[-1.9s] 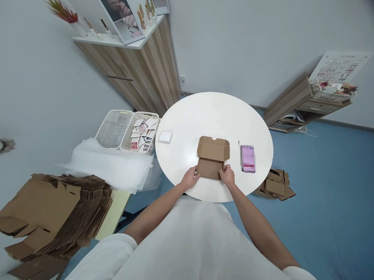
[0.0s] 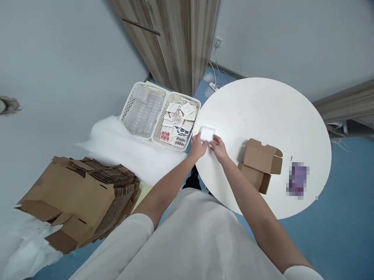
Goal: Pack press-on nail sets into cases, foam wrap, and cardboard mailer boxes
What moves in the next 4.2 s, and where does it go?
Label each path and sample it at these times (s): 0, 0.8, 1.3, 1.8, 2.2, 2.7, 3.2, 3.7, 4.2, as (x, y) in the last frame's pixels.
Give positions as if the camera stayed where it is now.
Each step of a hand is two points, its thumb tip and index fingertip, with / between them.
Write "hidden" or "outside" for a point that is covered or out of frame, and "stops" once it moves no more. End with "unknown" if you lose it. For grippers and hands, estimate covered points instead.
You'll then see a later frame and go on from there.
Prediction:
brown cardboard mailer box: (260, 165) (260, 165) (260, 165) (260, 165) (260, 165) (265, 167) (259, 175) (252, 177) (253, 178)
white foam-wrapped nail case: (207, 135) (266, 180) (272, 190) (287, 200) (301, 205) (301, 205) (301, 205) hidden hidden
left hand: (206, 142)/(202, 134) (246, 178)/(247, 171) (248, 185)/(248, 181) (248, 179)/(249, 172) (248, 152)/(242, 153) (248, 155)/(251, 155) (243, 159)/(246, 161) (244, 176)/(238, 165) (241, 179)/(239, 172)
right hand: (211, 141)/(213, 135) (260, 183)/(261, 177) (256, 185)/(256, 180) (263, 184)/(261, 180) (292, 169)/(276, 165) (299, 173)/(282, 162) (297, 179)/(276, 170) (269, 185)/(268, 176) (269, 192)/(269, 182)

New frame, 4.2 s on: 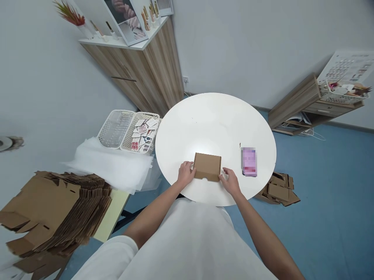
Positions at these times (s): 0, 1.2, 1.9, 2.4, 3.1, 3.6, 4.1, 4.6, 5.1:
brown cardboard mailer box: (207, 166) (209, 166) (209, 168) (208, 166) (205, 171) (205, 172) (205, 173) (262, 189) (328, 205)
left hand: (195, 169)/(194, 163) (198, 168)/(198, 159) (196, 167)/(196, 161) (193, 173)/(196, 167) (195, 175)/(190, 168) (195, 175)/(193, 167) (196, 172)/(195, 164) (257, 192)/(249, 176) unknown
right hand: (220, 176)/(222, 168) (224, 162)/(223, 172) (223, 171)/(222, 164) (220, 178)/(219, 172) (216, 181)/(219, 175) (215, 180)/(218, 175) (217, 182)/(220, 174) (280, 202)/(278, 195) (344, 226)/(343, 222)

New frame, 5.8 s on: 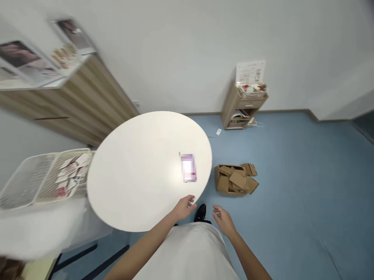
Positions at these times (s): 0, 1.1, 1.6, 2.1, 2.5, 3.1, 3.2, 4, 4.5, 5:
card of pink press-on nails: hidden hidden (41, 175) (42, 175) (48, 175) (34, 178) (33, 179) (74, 201) (73, 201) (62, 208)
left hand: (196, 206)/(195, 198) (62, 233)/(68, 225) (48, 202)/(52, 197) (55, 181)/(62, 177) (60, 180)/(67, 175) (53, 183)/(55, 178) (55, 184)/(55, 179) (86, 202)/(86, 200) (83, 201)/(84, 197) (77, 198)/(83, 192)
right hand: (215, 214)/(213, 207) (87, 212)/(90, 210) (66, 195)/(70, 193) (63, 173)/(71, 171) (67, 171)/(75, 168) (58, 177)/(66, 172) (57, 179)/(65, 173) (98, 202)/(104, 194) (100, 191)/(107, 186) (83, 192)/(88, 191)

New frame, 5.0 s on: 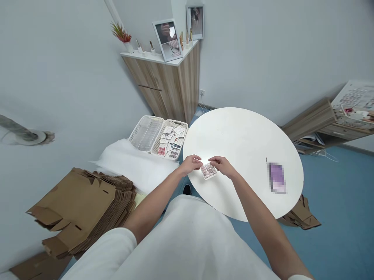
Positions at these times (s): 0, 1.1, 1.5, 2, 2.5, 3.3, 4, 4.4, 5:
card of pink press-on nails: (209, 170) (212, 164) (203, 165) (193, 157) (195, 159) (192, 153) stops
left hand: (203, 165)/(201, 161) (210, 173)/(207, 156) (201, 172)/(199, 160) (193, 163)/(192, 156) (192, 164)/(191, 156) (189, 160)/(190, 151) (186, 166)/(185, 158) (170, 187)/(169, 182) (139, 176)/(141, 172)
right hand: (211, 163)/(209, 163) (218, 170)/(219, 159) (209, 173)/(209, 160) (197, 164)/(199, 154) (197, 165)/(203, 158) (194, 158)/(199, 152) (198, 164)/(202, 159) (195, 178)/(198, 171) (154, 176)/(155, 172)

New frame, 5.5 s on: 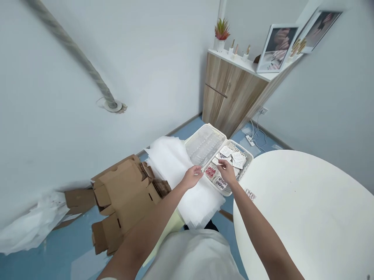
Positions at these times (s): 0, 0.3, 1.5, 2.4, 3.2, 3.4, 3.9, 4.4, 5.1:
clear hinged plastic case: hidden (217, 149) (215, 151) (253, 263) outside outside outside outside outside
left hand: (204, 174)/(203, 168) (215, 155)/(212, 149) (211, 151)/(211, 152) (257, 258)/(254, 247) outside outside outside outside outside
right hand: (219, 166)/(218, 161) (222, 154)/(222, 142) (220, 156)/(225, 150) (264, 262)/(259, 250) outside outside outside outside outside

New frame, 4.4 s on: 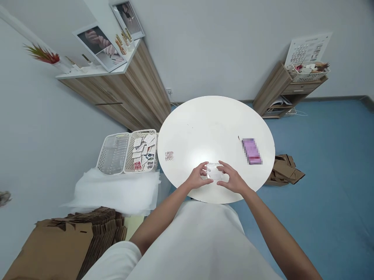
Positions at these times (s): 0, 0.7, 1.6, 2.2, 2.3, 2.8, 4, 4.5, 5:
clear hinged plastic case: (214, 172) (218, 173) (224, 171) (223, 168) (221, 168) (217, 170) (214, 164) stops
left hand: (212, 182)/(210, 163) (215, 185)/(211, 165) (220, 180)/(217, 168) (220, 183)/(217, 176) (219, 183)/(216, 176) (213, 181)/(211, 174) (194, 174)/(194, 167) (169, 163)/(164, 152) (169, 163)/(167, 153)
right hand: (220, 184)/(217, 169) (223, 184)/(220, 171) (231, 180)/(228, 168) (231, 165)/(226, 162) (231, 169)/(229, 164) (225, 179)/(224, 171) (209, 172)/(208, 166) (177, 163)/(176, 154) (175, 161)/(175, 152)

